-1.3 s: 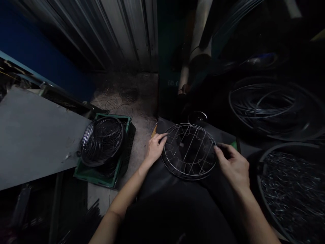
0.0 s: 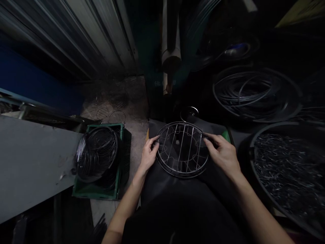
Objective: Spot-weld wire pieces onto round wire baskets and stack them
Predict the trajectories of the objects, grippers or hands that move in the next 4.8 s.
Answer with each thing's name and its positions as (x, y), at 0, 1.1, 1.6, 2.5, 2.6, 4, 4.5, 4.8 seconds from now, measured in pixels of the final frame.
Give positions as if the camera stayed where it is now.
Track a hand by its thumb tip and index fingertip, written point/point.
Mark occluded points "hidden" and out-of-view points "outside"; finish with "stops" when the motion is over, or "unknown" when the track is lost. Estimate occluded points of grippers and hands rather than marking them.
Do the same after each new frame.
round wire basket: (182, 149) (182, 149) (182, 149) (184, 148) (186, 150) (185, 133) (183, 129) (182, 130)
left hand: (158, 143)/(159, 136) (159, 148)/(159, 138) (159, 149)/(159, 138) (160, 150)/(158, 140) (161, 150)/(158, 140) (172, 137)/(176, 123) (172, 138)/(171, 119) unknown
right hand: (205, 139)/(202, 134) (203, 135)/(199, 130) (202, 135)/(196, 129) (203, 145)/(205, 140) (204, 147)/(206, 143) (255, 128)/(251, 124) (272, 106)/(269, 106) (278, 137)/(283, 138)

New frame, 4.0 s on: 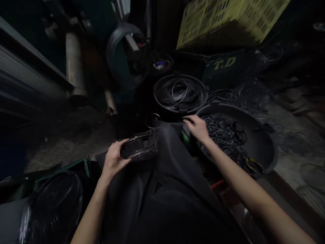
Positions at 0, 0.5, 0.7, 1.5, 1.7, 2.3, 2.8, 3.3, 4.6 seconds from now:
round wire basket: (139, 146) (136, 144) (137, 145) (137, 148) (139, 147) (136, 152) (136, 152) (134, 151) (113, 128)
small bent wire piece: hidden hidden hidden hidden hidden hidden hidden (140, 148) (111, 127)
right hand: (184, 122)/(181, 119) (190, 102)/(190, 102) (203, 120)/(206, 120) (170, 141)/(168, 140) (164, 149)/(161, 146) (176, 153)/(171, 155) (175, 155)/(177, 156) (139, 150)/(144, 150) (112, 130)/(115, 129)

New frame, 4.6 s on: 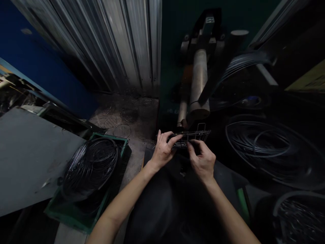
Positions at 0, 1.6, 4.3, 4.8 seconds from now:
left hand: (173, 146)/(180, 135) (174, 139)/(180, 130) (167, 150)/(157, 134) (167, 146)/(158, 132)

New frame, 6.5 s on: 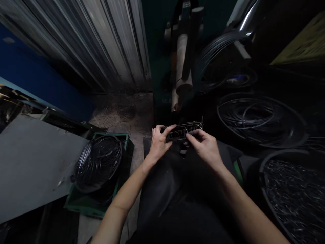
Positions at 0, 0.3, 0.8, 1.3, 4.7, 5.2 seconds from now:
round wire basket: (181, 131) (181, 131) (179, 122) (179, 118) hidden (183, 130)
small bent wire piece: (186, 132) (182, 130) (180, 122) (179, 117) hidden hidden
left hand: (169, 141)/(175, 126) (169, 140)/(176, 125) (168, 131)/(175, 118) (168, 126)/(173, 114) unknown
right hand: (186, 134)/(187, 136) (183, 132)/(183, 133) (181, 125)/(181, 126) (180, 121)/(179, 122) (241, 157)/(239, 156) (192, 133)/(194, 136)

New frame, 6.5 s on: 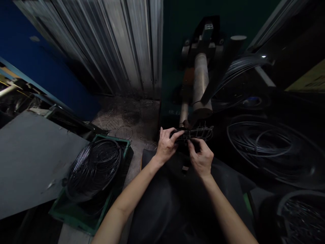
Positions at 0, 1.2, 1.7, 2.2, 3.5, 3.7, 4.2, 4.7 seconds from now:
round wire basket: (189, 134) (186, 134) (184, 142) (189, 147) (184, 142) (184, 141) (188, 136) (188, 134)
small bent wire piece: hidden hidden hidden hidden (189, 142) (187, 141) (189, 137) (189, 134)
left hand: (174, 141)/(182, 131) (172, 140)/(167, 127) (171, 150)/(167, 138) (173, 155)/(173, 141) (178, 148)/(182, 138) (177, 148)/(182, 137) (181, 144)/(183, 133) (180, 140)/(182, 130)
right hand: (190, 141)/(189, 141) (271, 192)/(270, 188) outside (280, 215)/(280, 211) (189, 145)/(189, 148) (188, 144)/(188, 146) (190, 141)/(190, 142) (189, 137)/(189, 139)

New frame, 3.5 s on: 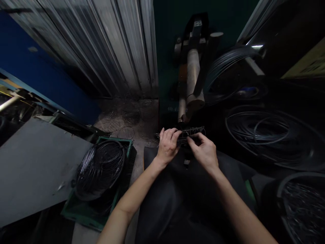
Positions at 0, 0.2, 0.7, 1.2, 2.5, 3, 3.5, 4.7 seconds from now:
round wire basket: (183, 135) (183, 134) (186, 129) (185, 127) (184, 140) (191, 162) (195, 147) (184, 139)
small bent wire piece: (187, 135) (186, 134) (187, 130) (186, 128) hidden hidden hidden hidden
left hand: (177, 142)/(181, 132) (177, 142)/(180, 131) (180, 137)/(181, 127) (179, 134)/(180, 124) (166, 147)/(164, 135) (183, 168)/(184, 151) (181, 154)/(184, 139) (177, 146)/(181, 133)
right hand: (187, 137)/(188, 140) (186, 137)/(187, 139) (188, 133)/(188, 135) (187, 130)/(187, 132) (283, 211)/(301, 222) (272, 172)/(256, 154) unknown

